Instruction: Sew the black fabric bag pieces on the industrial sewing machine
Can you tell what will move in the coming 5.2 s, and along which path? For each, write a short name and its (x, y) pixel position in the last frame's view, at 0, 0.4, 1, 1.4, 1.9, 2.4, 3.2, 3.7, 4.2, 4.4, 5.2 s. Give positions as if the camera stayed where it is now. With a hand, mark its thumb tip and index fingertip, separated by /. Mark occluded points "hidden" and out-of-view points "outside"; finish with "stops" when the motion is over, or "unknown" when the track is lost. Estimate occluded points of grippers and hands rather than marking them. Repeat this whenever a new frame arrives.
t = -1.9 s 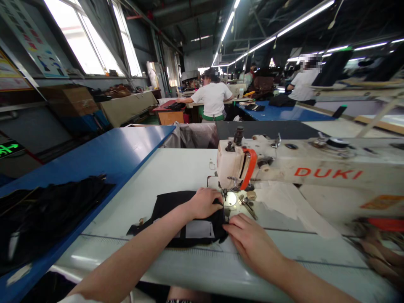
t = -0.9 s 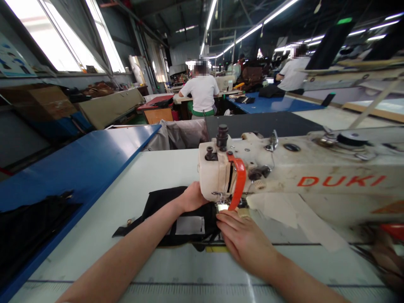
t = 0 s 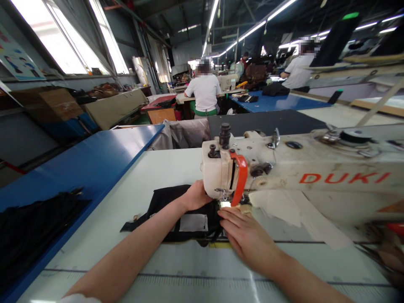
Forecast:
grey fabric patch: (194, 222) (197, 220) (205, 212) (221, 214) (220, 212) (219, 212) (220, 213) (221, 211) (221, 212) (222, 213) (222, 206)
left hand: (216, 196)/(219, 189) (185, 229)/(183, 225) (199, 227)/(200, 219) (215, 231)/(224, 228) (221, 227)/(224, 225) (222, 224)/(220, 224) (216, 227)/(223, 222) (217, 227)/(225, 223) (217, 230)/(225, 222) (214, 230)/(224, 223) (211, 229)/(225, 218)
right hand: (227, 230)/(218, 227) (230, 232)/(217, 230) (232, 234)/(217, 232) (231, 237)/(214, 233) (233, 239)/(220, 239) (231, 238)/(223, 242) (231, 240)/(221, 237) (232, 241)/(222, 240) (232, 240)/(222, 240) (235, 236)/(225, 239) (229, 221)/(221, 218)

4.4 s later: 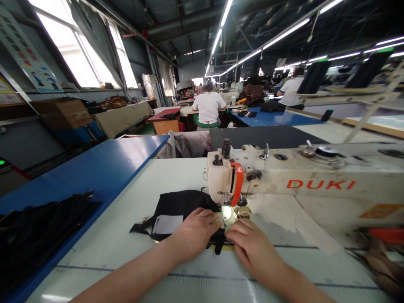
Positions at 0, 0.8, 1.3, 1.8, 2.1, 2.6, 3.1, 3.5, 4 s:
black fabric zippered bag piece: (183, 214) (184, 211) (183, 211) (183, 211) (183, 210) (183, 207) (183, 204) (183, 204) (171, 274)
grey fabric patch: (223, 220) (222, 213) (223, 213) (224, 216) (224, 214) (224, 211) (225, 209) (223, 208) (201, 293)
grey fabric patch: (168, 224) (168, 224) (168, 224) (168, 224) (168, 224) (168, 224) (168, 224) (168, 224) (139, 288)
left hand: (216, 232)/(225, 226) (214, 230)/(226, 221) (214, 230)/(226, 222) (214, 232)/(226, 224) (215, 232)/(225, 226) (213, 224)/(224, 219) (214, 218)/(224, 213) (214, 216)/(223, 212) (140, 258)/(152, 240)
right hand: (235, 238)/(226, 241) (230, 225)/(222, 222) (230, 226)/(223, 223) (233, 233)/(224, 233) (233, 233)/(225, 234) (232, 227)/(223, 224) (233, 225)/(225, 222) (234, 226)/(224, 220) (220, 286)/(202, 279)

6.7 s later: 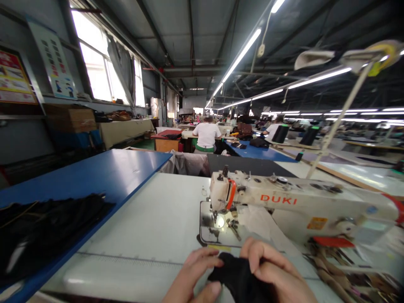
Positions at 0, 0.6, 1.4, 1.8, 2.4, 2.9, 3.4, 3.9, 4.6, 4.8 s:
black fabric zippered bag piece: (241, 281) (245, 292) (227, 287) (227, 287) (231, 295) (233, 301) (231, 295) (213, 295) (168, 240) (171, 241)
left hand: (218, 282)/(224, 263) (222, 286)/(221, 268) (212, 271)/(217, 265) (223, 287)/(230, 268) (231, 289)/(232, 284) (225, 299)/(226, 293) (208, 271)/(212, 274) (189, 269)/(200, 264) (201, 228)/(202, 230) (205, 228)/(207, 231)
right hand: (256, 269)/(259, 273) (258, 264)/(264, 270) (244, 279)/(245, 286) (238, 275)/(235, 286) (242, 282)/(240, 294) (242, 282)/(238, 294) (236, 274)/(241, 287) (229, 284)/(217, 275) (191, 240)/(193, 241) (205, 252)/(203, 252)

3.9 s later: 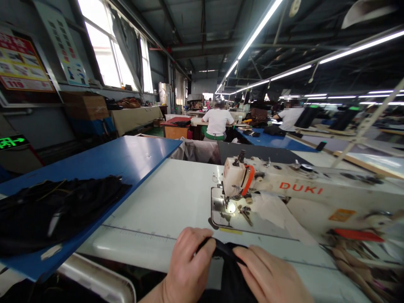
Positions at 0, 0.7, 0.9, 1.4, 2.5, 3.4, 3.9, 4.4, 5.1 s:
black fabric zippered bag piece: (230, 274) (182, 220) (184, 221) (188, 219) (201, 208) (204, 210) (200, 208) stops
grey fabric patch: hidden (159, 206) (162, 206) (166, 204) (182, 194) stops
grey fabric patch: hidden (189, 208) (192, 208) (194, 206) (204, 197) (211, 199) (218, 201) (229, 210) (229, 209)
left hand: (205, 248)/(217, 245) (213, 212)/(214, 214) (217, 212)/(219, 215) (219, 210)/(222, 210) (224, 200)/(227, 198) (205, 203)/(203, 202) (221, 202)/(223, 199) (226, 213)/(229, 212) (229, 212)/(225, 213)
right hand: (247, 266)/(233, 256) (204, 222)/(206, 224) (217, 234)/(215, 233) (222, 225)/(219, 226) (232, 216)/(229, 219) (233, 220)/(229, 222) (234, 222)/(228, 222) (234, 227)/(226, 225) (235, 229)/(225, 224)

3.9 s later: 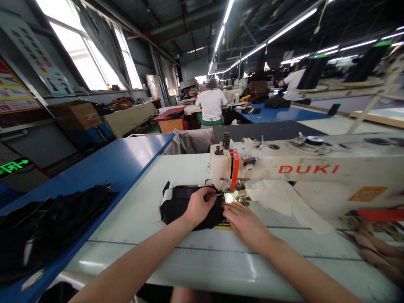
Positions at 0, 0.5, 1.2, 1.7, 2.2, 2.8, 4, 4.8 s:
grey fabric patch: (210, 196) (224, 204) (223, 202) (223, 202) (223, 203) (223, 202) (220, 194) (218, 197)
left hand: (214, 196)/(216, 192) (220, 209)/(224, 207) (223, 207)/(220, 208) (222, 206)/(222, 206) (222, 206)/(223, 205) (224, 209)/(223, 210) (221, 213)/(225, 204) (217, 211)/(222, 203)
right hand: (230, 218)/(223, 218) (230, 223)/(221, 222) (231, 226)/(219, 221) (231, 226)/(220, 221) (232, 225)/(220, 220) (232, 232)/(220, 227) (232, 210)/(227, 210) (235, 211)/(227, 209)

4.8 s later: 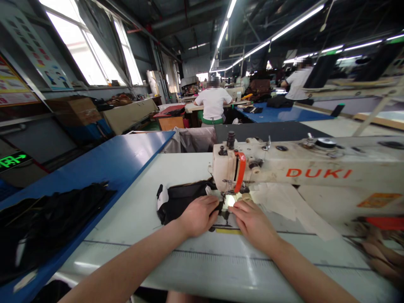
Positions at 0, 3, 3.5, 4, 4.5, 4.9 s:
black fabric zippered bag piece: (187, 202) (144, 272) (102, 293) outside outside outside
left hand: (219, 214)/(224, 206) (88, 276)/(126, 258) outside/(86, 299) outside outside (144, 275)/(148, 281)

